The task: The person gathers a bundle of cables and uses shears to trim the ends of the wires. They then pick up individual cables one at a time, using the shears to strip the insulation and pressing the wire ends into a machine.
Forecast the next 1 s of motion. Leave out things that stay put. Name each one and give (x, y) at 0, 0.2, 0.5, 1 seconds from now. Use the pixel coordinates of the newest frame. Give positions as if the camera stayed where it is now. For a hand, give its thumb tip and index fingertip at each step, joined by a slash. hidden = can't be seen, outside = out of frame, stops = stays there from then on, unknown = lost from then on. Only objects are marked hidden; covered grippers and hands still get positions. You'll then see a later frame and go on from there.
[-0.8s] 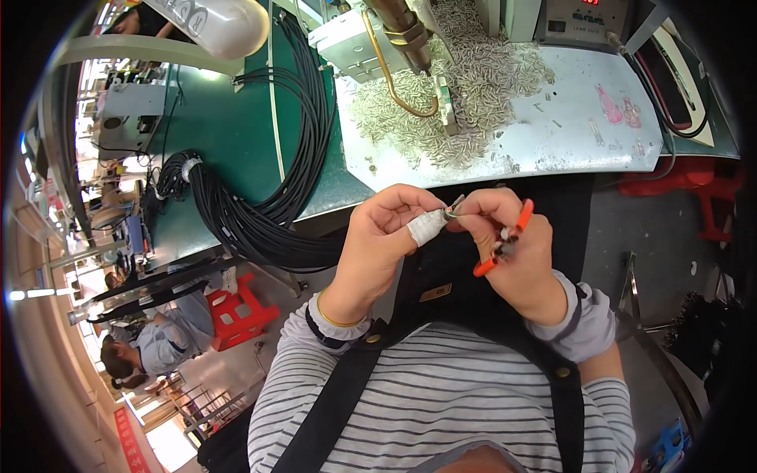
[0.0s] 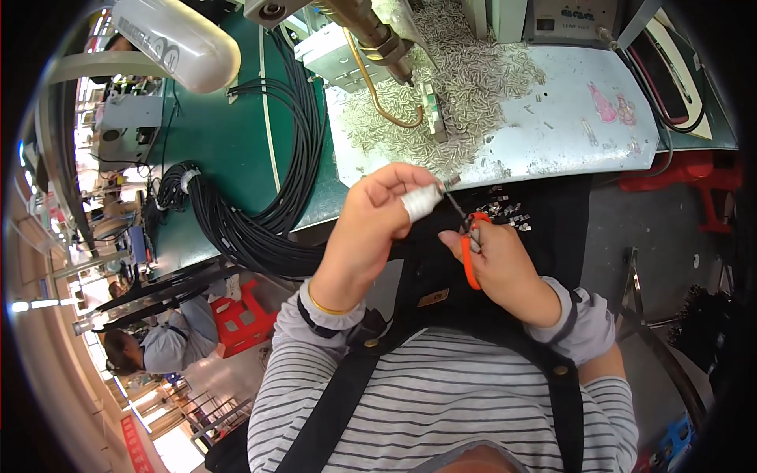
orange-handled shears: (470, 234) (510, 183) (466, 93) (461, 100)
black cable with metal connector: (445, 188) (393, 199) (382, 186) (377, 183)
left hand: (427, 195)/(428, 179) (410, 131)/(412, 123) (407, 112)/(409, 110) (404, 108)/(402, 112)
right hand: (449, 238)/(465, 241) (465, 171)/(470, 184) (441, 104)/(445, 111) (440, 110)/(442, 107)

